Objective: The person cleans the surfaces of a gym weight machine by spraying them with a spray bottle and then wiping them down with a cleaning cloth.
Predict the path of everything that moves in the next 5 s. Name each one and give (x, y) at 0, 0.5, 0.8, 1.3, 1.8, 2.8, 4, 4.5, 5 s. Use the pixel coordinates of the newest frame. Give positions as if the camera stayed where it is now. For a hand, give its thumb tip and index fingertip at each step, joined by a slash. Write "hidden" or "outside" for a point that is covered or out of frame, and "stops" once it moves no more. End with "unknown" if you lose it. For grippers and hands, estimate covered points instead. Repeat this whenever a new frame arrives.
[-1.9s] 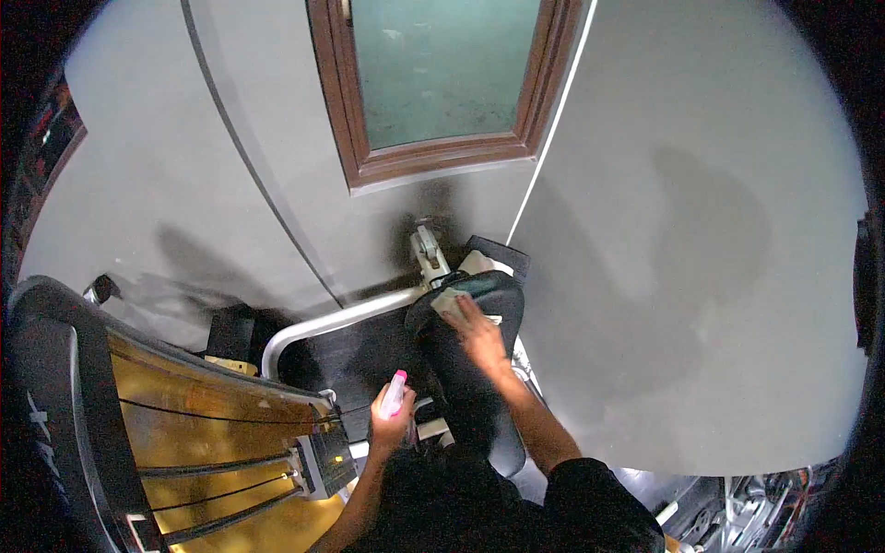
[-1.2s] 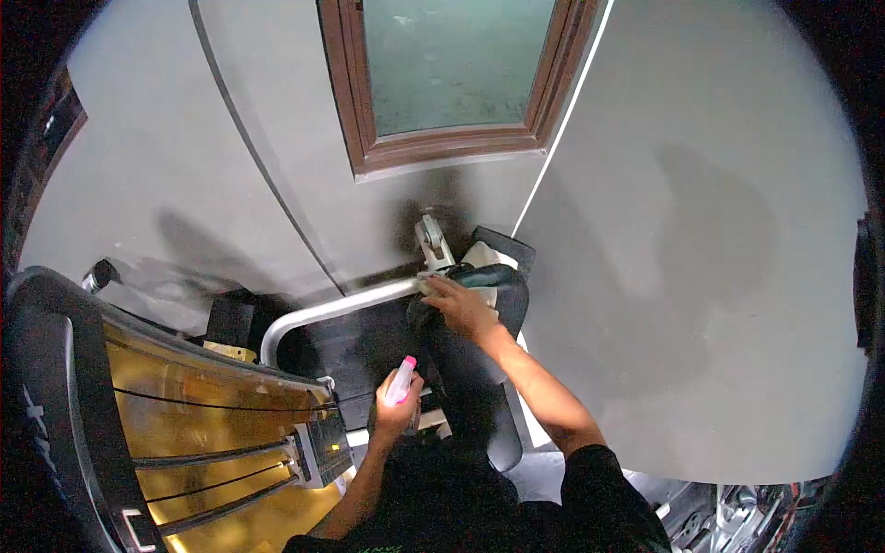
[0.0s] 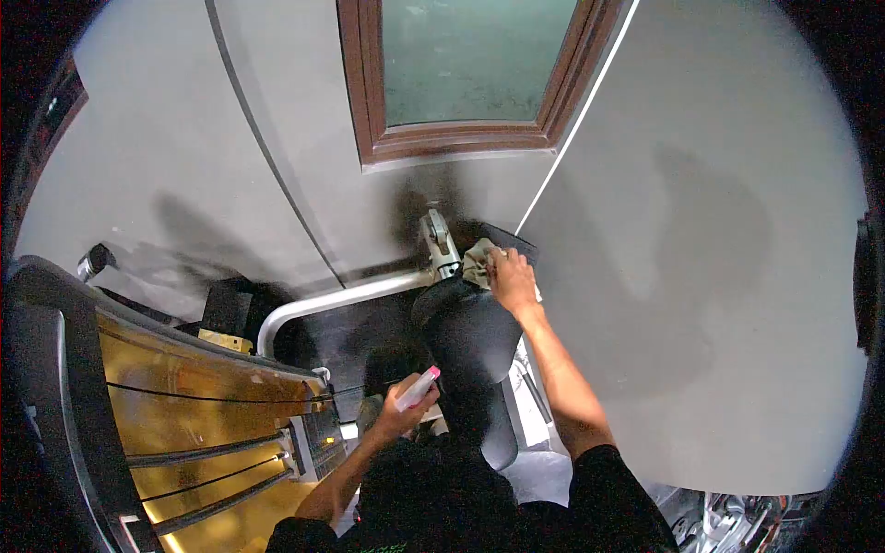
clear spray bottle with pink nozzle: (416, 393) (402, 398) (397, 400) (391, 404) (403, 410) (393, 410) (364, 416) (351, 415) (379, 403)
white cleaning cloth: (483, 263) (480, 272) (512, 289) (511, 299) (507, 313) (527, 270) (452, 293) (492, 274) (540, 292)
left hand: (435, 394)/(432, 389) (422, 398)/(418, 395) (418, 399)/(414, 396) (413, 403)/(408, 402) (425, 407)/(420, 404) (414, 407)/(409, 406) (382, 412)/(380, 409) (368, 413)/(367, 410) (395, 399)/(393, 396)
right hand: (485, 278)/(491, 254) (489, 298)/(492, 283) (507, 305)/(520, 292) (499, 312)/(516, 300) (493, 326)/(508, 311) (524, 286)/(536, 271) (444, 301)/(434, 289) (499, 290)/(490, 264) (537, 288)/(544, 276)

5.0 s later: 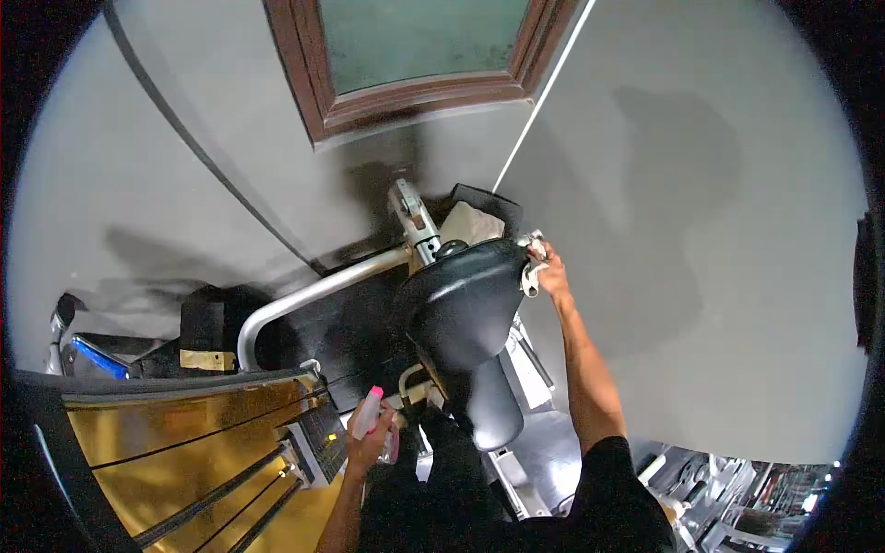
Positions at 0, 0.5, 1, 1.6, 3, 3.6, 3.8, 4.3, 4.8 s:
clear spray bottle with pink nozzle: (373, 419) (386, 410) (395, 406) (395, 409) (326, 443) (335, 445) (338, 446) (342, 448) (365, 454)
white cleaning cloth: (532, 261) (549, 258) (521, 304) (481, 242) (398, 367) (406, 290) (409, 294) (449, 343) (456, 337)
left hand: (390, 412)/(387, 408) (402, 404)/(399, 401) (412, 399)/(408, 397) (414, 398)/(410, 396) (338, 435)/(336, 432) (349, 437)/(347, 435) (350, 439)/(348, 437) (354, 439)/(351, 438) (379, 445)/(376, 444)
right hand: (529, 258)/(535, 243) (553, 253)/(552, 247) (515, 306)/(517, 298) (478, 275)/(471, 250) (407, 372)/(400, 366) (413, 333)/(391, 327) (414, 338)/(392, 333) (433, 364)/(419, 354) (486, 335)/(498, 316)

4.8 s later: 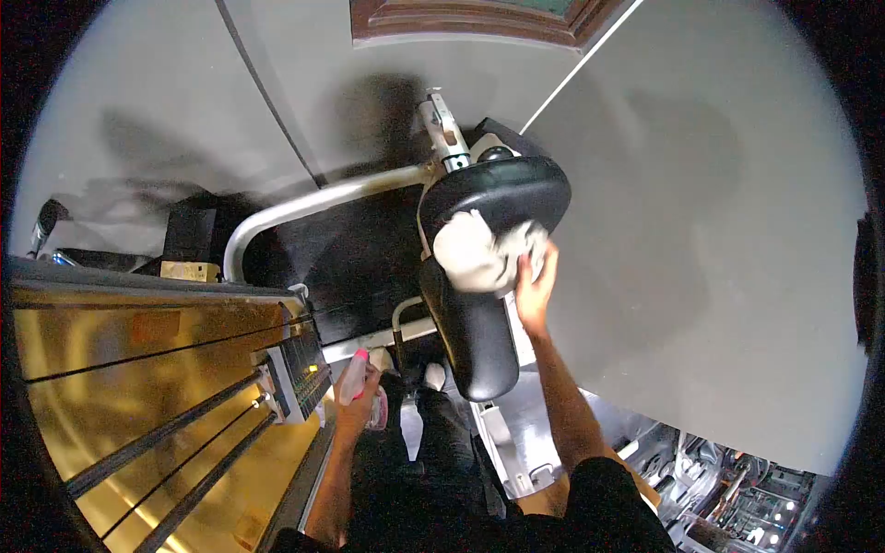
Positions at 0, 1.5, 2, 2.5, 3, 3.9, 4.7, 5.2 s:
clear spray bottle with pink nozzle: (359, 383) (387, 371) (387, 371) (393, 332) (386, 352) (370, 378) (359, 377) (355, 374)
white cleaning cloth: (487, 253) (552, 216) (557, 227) (584, 209) (526, 275) (518, 242) (488, 218) (449, 319)
left hand: (377, 373)/(374, 371) (407, 372)/(404, 366) (407, 374)/(404, 368) (415, 334)/(414, 329) (407, 352)/(405, 347) (390, 377)/(388, 371) (380, 374)/(377, 370) (374, 371)/(371, 366)
right hand: (521, 255)/(536, 237) (536, 225)/(556, 216) (541, 242)/(561, 226) (562, 218)/(583, 205) (541, 265)/(551, 258) (513, 239)/(528, 236) (461, 234)/(472, 215) (481, 299)/(486, 294)

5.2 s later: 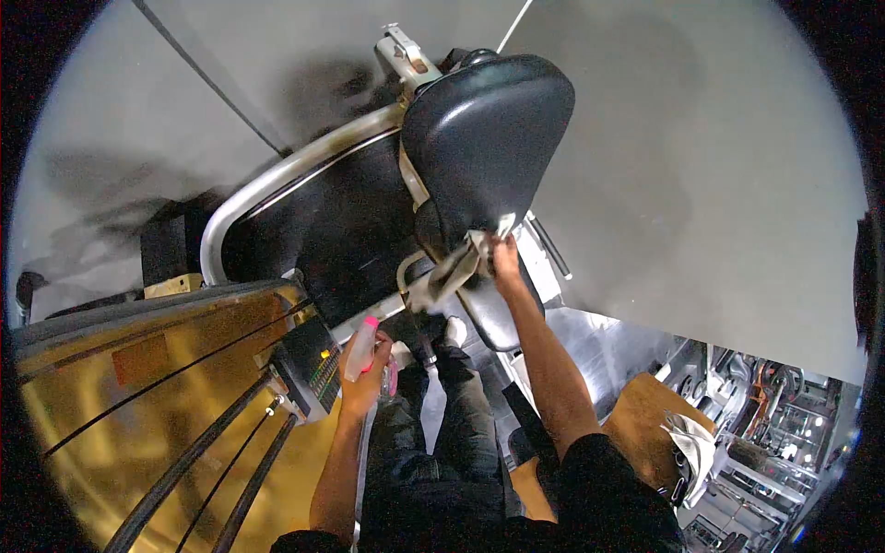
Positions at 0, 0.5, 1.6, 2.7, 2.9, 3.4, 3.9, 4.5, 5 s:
clear spray bottle with pink nozzle: (366, 353) (423, 321) (520, 216) (506, 236) (469, 262) (484, 263) (460, 294) (395, 347) (383, 379)
white cleaning cloth: (459, 265) (542, 140) (555, 80) (537, 183) (513, 223) (536, 184) (563, 94) (507, 232) (558, 126)
left hand: (387, 343)/(383, 338) (447, 316)/(442, 308) (525, 209)/(521, 208) (513, 232)/(509, 230) (478, 264)/(475, 252) (496, 259)/(493, 258) (472, 284)/(468, 278) (413, 333)/(411, 330) (404, 362)/(399, 354)
right hand: (491, 236)/(494, 230) (519, 169)/(533, 150) (562, 82)/(561, 72) (538, 162)/(530, 166) (510, 206)/(511, 201) (543, 179)/(543, 174) (556, 127)/(561, 99) (513, 215)/(519, 212) (536, 148)/(551, 121)

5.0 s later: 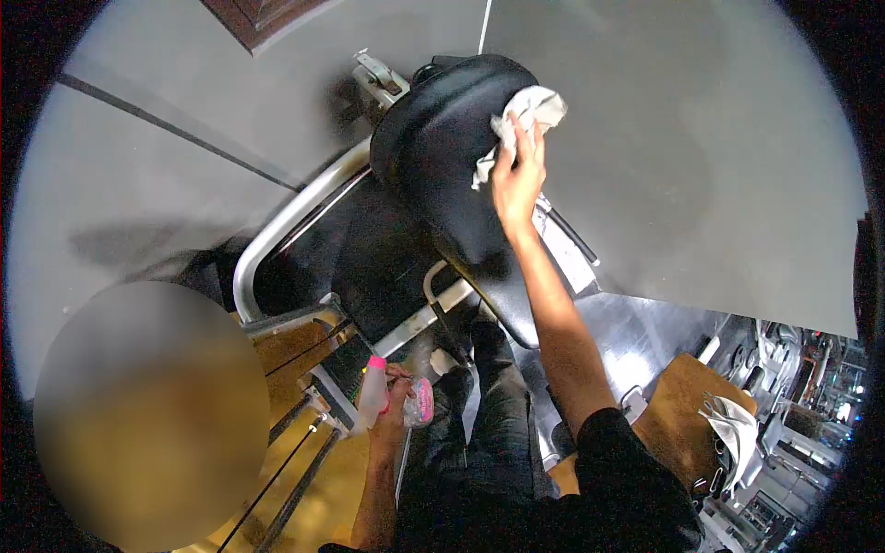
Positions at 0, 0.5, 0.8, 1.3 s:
clear spray bottle with pink nozzle: (387, 395) (382, 413) (367, 417) (358, 423)
white cleaning cloth: (523, 122) (453, 267) (482, 229) (460, 226)
left hand: (405, 378)/(400, 372) (396, 398)/(394, 394) (381, 401)/(379, 398) (370, 406)/(368, 404)
right hand: (506, 150)/(514, 119) (474, 259)/(466, 254) (503, 205)/(490, 203) (456, 251)/(450, 226)

